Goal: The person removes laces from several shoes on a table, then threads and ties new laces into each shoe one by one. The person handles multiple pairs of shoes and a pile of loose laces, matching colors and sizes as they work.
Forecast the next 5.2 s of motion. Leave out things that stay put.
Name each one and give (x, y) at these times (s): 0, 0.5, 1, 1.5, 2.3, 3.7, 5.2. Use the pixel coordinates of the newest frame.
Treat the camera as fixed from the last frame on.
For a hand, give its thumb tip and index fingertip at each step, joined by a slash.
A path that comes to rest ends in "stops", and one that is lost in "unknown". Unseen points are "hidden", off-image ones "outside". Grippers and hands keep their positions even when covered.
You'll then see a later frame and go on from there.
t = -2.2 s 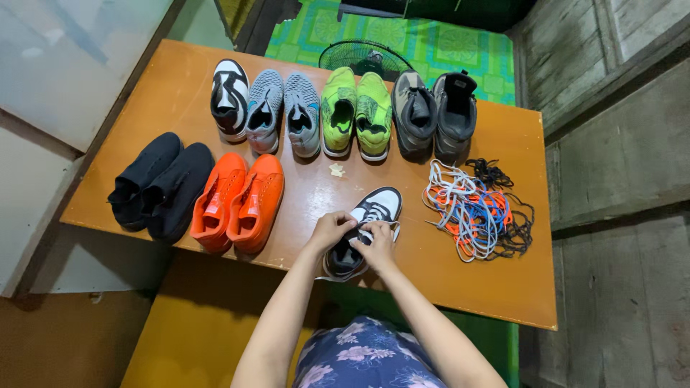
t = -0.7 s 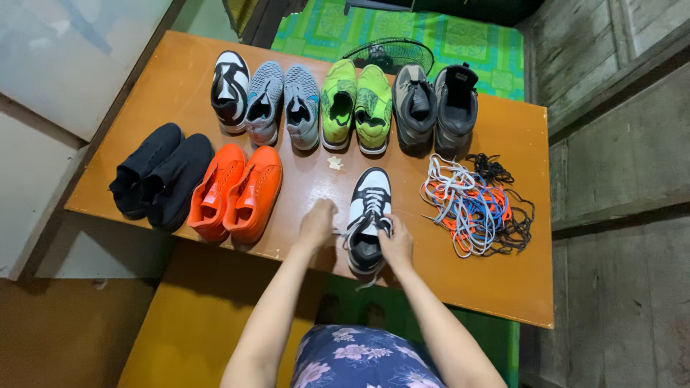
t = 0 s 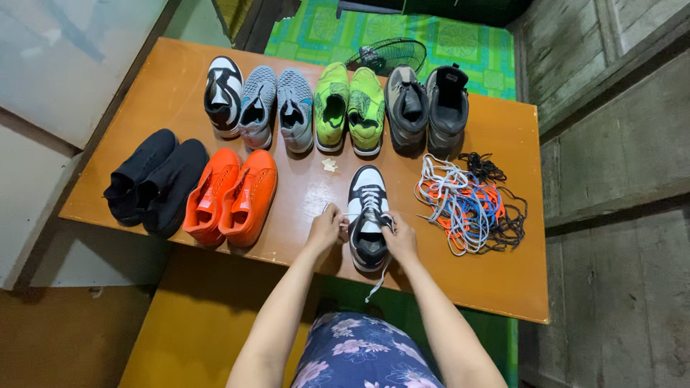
left hand: (342, 214)/(341, 217) (364, 231)/(354, 209) (350, 220)/(354, 199) (374, 241)/(368, 209) (373, 220)/(376, 213) (331, 216)/(330, 216) (360, 204)/(363, 200)
right hand: (384, 226)/(386, 213) (421, 205)/(434, 193) (385, 222)/(387, 205) (388, 226)/(388, 212) (381, 227)/(388, 207) (410, 208)/(411, 207) (372, 196)/(369, 200)

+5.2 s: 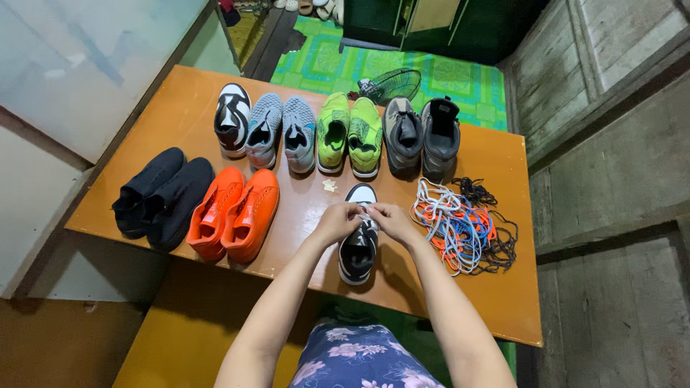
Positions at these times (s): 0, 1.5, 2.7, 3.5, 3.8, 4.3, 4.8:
left hand: (357, 219)/(360, 215) (351, 239)/(351, 227) (348, 208)/(353, 212) (362, 221)/(361, 210) (356, 219)/(354, 212) (361, 224)/(357, 215) (344, 213)/(341, 212)
right hand: (368, 211)/(366, 215) (376, 240)/(375, 228) (384, 215)/(377, 211) (366, 219)/(364, 214) (365, 218)/(365, 217) (370, 214)/(366, 215) (379, 222)/(375, 217)

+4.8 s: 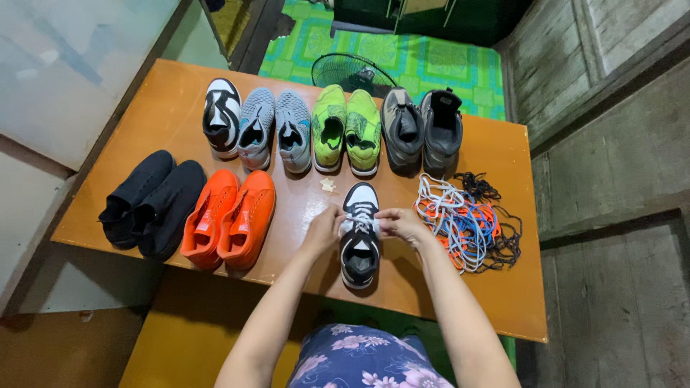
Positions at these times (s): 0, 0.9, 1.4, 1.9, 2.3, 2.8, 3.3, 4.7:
left hand: (344, 218)/(340, 217) (331, 237)/(330, 238) (327, 236)/(326, 239) (350, 241)/(348, 238) (347, 244)/(345, 241) (345, 244)/(343, 241) (349, 245)/(349, 230) (352, 243)/(345, 243)
right hand: (380, 224)/(375, 219) (396, 231)/(392, 230) (395, 229)/(397, 224) (376, 230)/(378, 222) (378, 227)/(379, 224) (381, 225)/(384, 224) (387, 219)/(380, 225) (360, 225)/(365, 218)

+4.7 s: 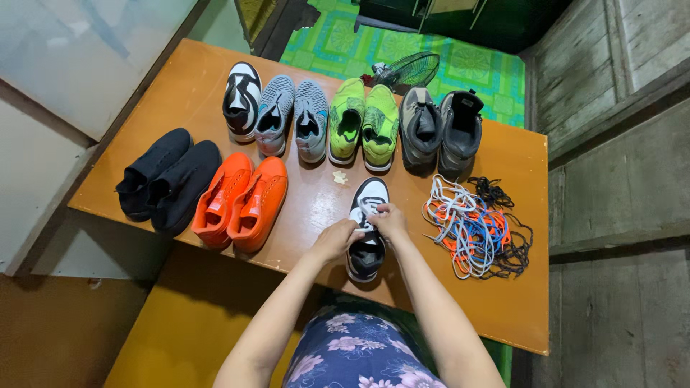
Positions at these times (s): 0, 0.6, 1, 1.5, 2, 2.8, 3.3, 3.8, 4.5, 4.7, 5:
left hand: (361, 233)/(354, 232) (359, 229)/(355, 234) (354, 212)/(360, 220) (358, 218)/(371, 213) (342, 215)/(342, 201) (361, 243)/(351, 228) (359, 239)/(355, 239) (366, 245)/(355, 234) (351, 228)/(358, 223) (351, 226)/(353, 229) (345, 227)/(344, 230)
right hand: (370, 218)/(376, 211) (387, 210)/(383, 209) (385, 214)/(379, 211) (381, 217)/(377, 214) (390, 222)/(387, 211) (391, 219)/(386, 218) (390, 224)/(387, 215) (391, 239)/(389, 233) (392, 225)/(391, 221) (390, 225)/(393, 223) (393, 227)/(398, 227)

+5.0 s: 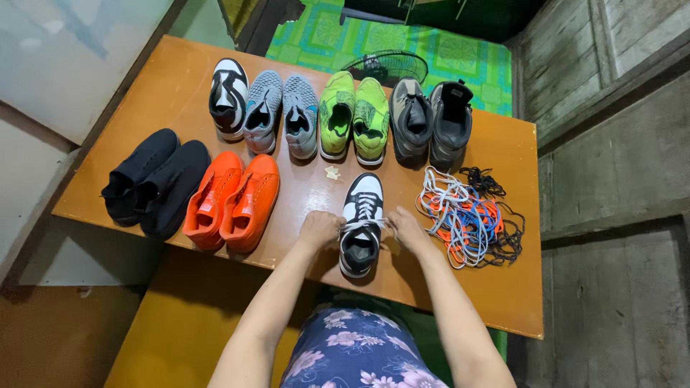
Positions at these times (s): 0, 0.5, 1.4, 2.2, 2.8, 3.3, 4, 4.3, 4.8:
left hand: (338, 225)/(338, 228) (325, 212)/(324, 206) (355, 231)/(345, 205) (352, 214)/(354, 223) (354, 213)/(361, 206) (358, 220)/(353, 186) (357, 218)/(350, 196) (356, 217)/(350, 199) (352, 218)/(351, 215)
right hand: (386, 222)/(391, 222) (400, 210)/(401, 201) (359, 211)/(367, 213) (370, 209)/(366, 203) (373, 212)/(367, 206) (361, 218)/(356, 214) (362, 208)/(364, 208) (362, 213)/(361, 209) (364, 221)/(364, 216)

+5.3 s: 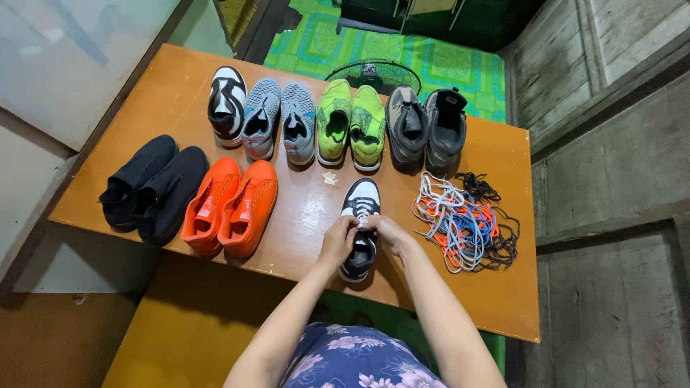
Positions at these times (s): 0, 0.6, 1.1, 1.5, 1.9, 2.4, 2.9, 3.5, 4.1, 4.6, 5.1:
black and white sneaker: (359, 231) (359, 231) (359, 231) (358, 233) (358, 231) (362, 224) (359, 233) (339, 206) (206, 121) (171, 82) (194, 95)
left hand: (356, 228)/(355, 221) (359, 227)/(354, 226) (352, 234)/(348, 230) (351, 247)/(329, 226) (345, 259)/(342, 235) (353, 263)/(343, 235) (364, 260)/(350, 248) (348, 261)/(324, 229) (218, 163)/(201, 146) (175, 107)/(170, 96) (184, 114)/(176, 112)
right hand: (364, 227)/(362, 226) (368, 226)/(360, 226) (373, 224)/(368, 221) (382, 224)/(384, 217) (363, 256)/(374, 228) (372, 258)/(381, 227) (371, 251)/(372, 233) (355, 242)/(357, 219) (242, 158)/(241, 137) (221, 129)/(221, 106) (228, 126)/(225, 119)

